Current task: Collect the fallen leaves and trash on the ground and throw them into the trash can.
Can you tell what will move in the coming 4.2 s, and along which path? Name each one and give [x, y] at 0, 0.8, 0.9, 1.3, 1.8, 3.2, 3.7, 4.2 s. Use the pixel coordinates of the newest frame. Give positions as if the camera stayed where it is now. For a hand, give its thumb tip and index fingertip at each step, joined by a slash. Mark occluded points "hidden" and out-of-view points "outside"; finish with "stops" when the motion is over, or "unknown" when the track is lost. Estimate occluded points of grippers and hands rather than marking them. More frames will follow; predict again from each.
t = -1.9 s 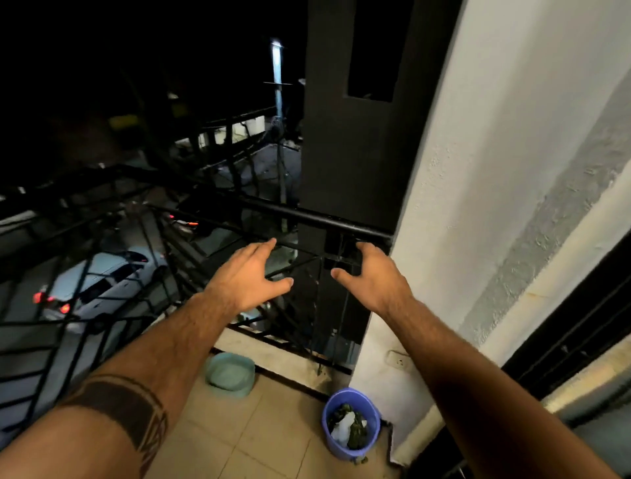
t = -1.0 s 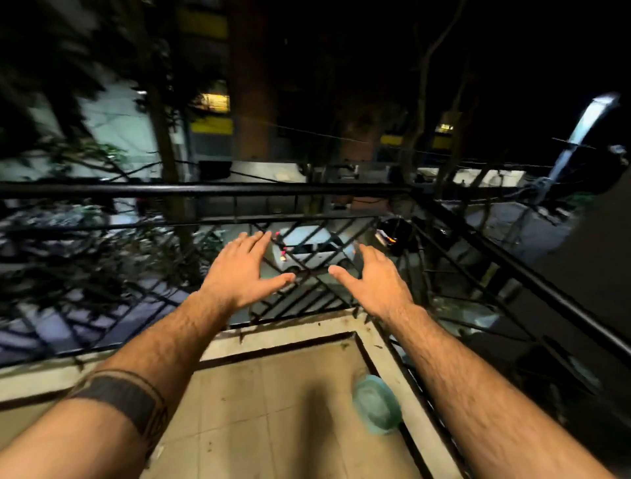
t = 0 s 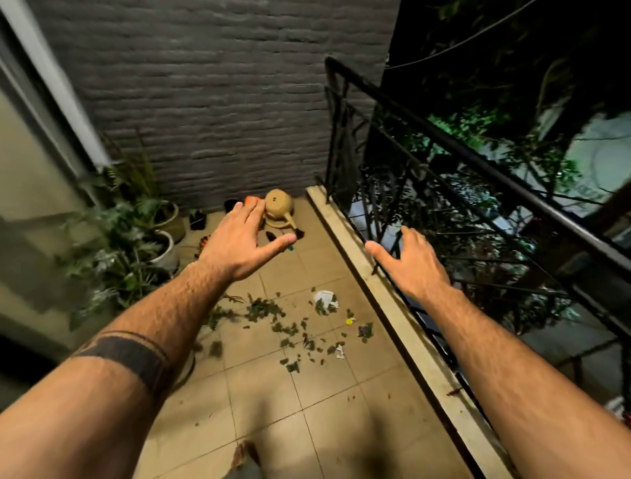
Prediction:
bunch of green leaves: [264, 311] [264, 311] [264, 311] [264, 311] [264, 311] [301, 320] stops
large white paper piece: [324, 299] [324, 299] [324, 299] [324, 299] [324, 299] [324, 299] [313, 311] [312, 311]
left hand: [291, 236]/[259, 198] [280, 221]/[253, 209] [285, 235]/[259, 224] [287, 291]/[272, 280] [291, 315]/[279, 303] [302, 320]/[296, 318] [278, 315]/[272, 309] [266, 301]/[251, 300]
right hand: [369, 244]/[404, 228] [362, 232]/[383, 232] [362, 243]/[382, 244] [348, 296]/[363, 290] [338, 319]/[350, 310] [325, 309]/[333, 306] [311, 317]/[314, 318] [320, 317]/[320, 312]

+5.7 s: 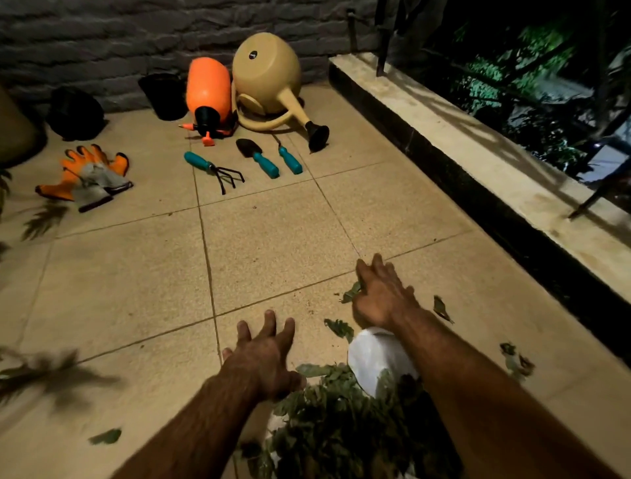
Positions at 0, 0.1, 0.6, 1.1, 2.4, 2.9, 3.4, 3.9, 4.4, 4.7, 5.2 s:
bunch of green leaves: [335, 420] [335, 420] [327, 442] outside outside outside outside [357, 435] hidden hidden hidden
large white paper piece: [379, 359] [379, 359] [368, 401] [393, 462] [393, 462] [375, 450] outside [491, 386] hidden hidden hidden
shiny foil wrapper: hidden hidden hidden hidden outside outside outside [490, 426] hidden hidden hidden
left hand: [305, 379]/[291, 313] [303, 379]/[291, 313] [297, 363]/[288, 329] outside/[344, 414] outside/[305, 399] outside/[337, 404] [306, 450]/[321, 438] [313, 390]/[340, 371] unknown
right hand: [361, 304]/[358, 262] [356, 302]/[352, 266] [365, 380]/[359, 358] [465, 425]/[468, 403] outside outside/[372, 403] [441, 478]/[421, 467] [505, 383]/[491, 367] unknown

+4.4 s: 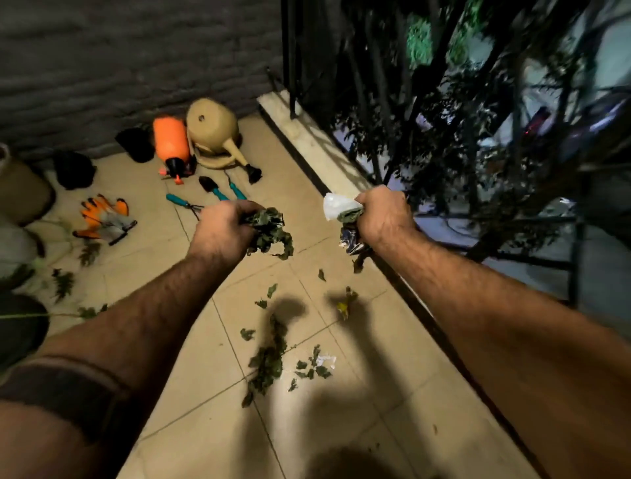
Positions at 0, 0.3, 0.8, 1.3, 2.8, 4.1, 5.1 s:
bunch of green leaves: [268, 230] [320, 1] hidden hidden hidden hidden hidden
large white paper piece: [340, 206] outside hidden hidden hidden hidden hidden
shiny foil wrapper: [350, 239] outside hidden hidden hidden hidden hidden
left hand: [255, 222]/[269, 208] outside unknown
right hand: [369, 206]/[358, 201] outside unknown

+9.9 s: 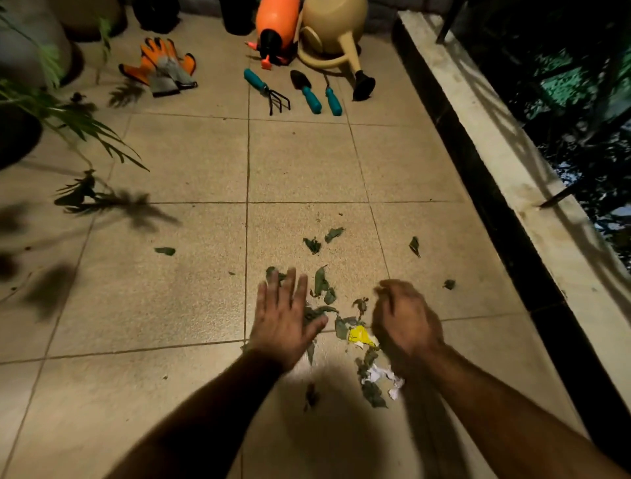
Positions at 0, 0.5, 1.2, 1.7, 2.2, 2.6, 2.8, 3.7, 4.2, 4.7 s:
small pile of green leaves: [311, 311] [285, 301] [285, 301] [285, 301] [299, 258] [308, 266] [316, 266] [292, 277] [307, 294] [308, 300]
yellow wrapper: [361, 336] [361, 336] [361, 336] [361, 336] [361, 336] [327, 267] [324, 268] [322, 295] [322, 295] [326, 306]
left hand: [324, 311]/[298, 271] [362, 442]/[384, 424] [282, 412]/[240, 343] [276, 271]/[247, 233] [271, 273]/[267, 249] [321, 293]/[297, 219] [333, 305]/[309, 236] [303, 304]/[283, 245] [287, 330]/[324, 250] [289, 319]/[316, 280]
right hand: [385, 295]/[382, 282] [408, 290]/[420, 273] [414, 254]/[437, 244] [330, 344]/[335, 303] [303, 336]/[288, 316] [323, 284]/[339, 225] [331, 261]/[316, 222] [352, 276]/[369, 255] [316, 337]/[323, 265] [332, 310]/[320, 285]

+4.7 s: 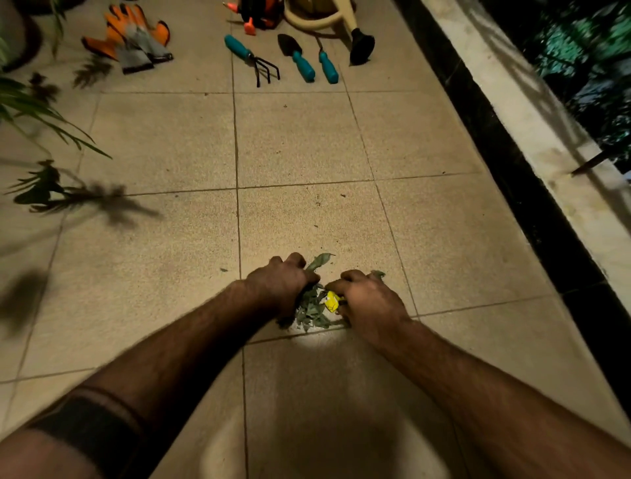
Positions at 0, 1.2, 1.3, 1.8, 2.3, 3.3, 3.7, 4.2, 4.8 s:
small pile of green leaves: [311, 303] [303, 303] [318, 304] [309, 306] [302, 315] [322, 325] [337, 310] [333, 305] [325, 311]
yellow wrapper: [332, 301] [339, 298] [327, 294] [319, 300] [321, 307] [359, 300] [367, 295] [377, 286] [381, 279]
left hand: [291, 318]/[320, 272] [292, 309]/[259, 265] [302, 315]/[285, 266] [285, 341]/[307, 270] [288, 317]/[303, 300] [353, 356]/[308, 277] [365, 335]/[319, 262] [344, 316]/[341, 292] [356, 339]/[341, 283]
right hand: [339, 305]/[324, 278] [351, 325]/[369, 286] [352, 323]/[370, 276] [324, 327]/[312, 266] [331, 314]/[317, 304] [354, 310]/[354, 300] [356, 306]/[357, 295] [363, 294]/[365, 285] [368, 289]/[370, 280]

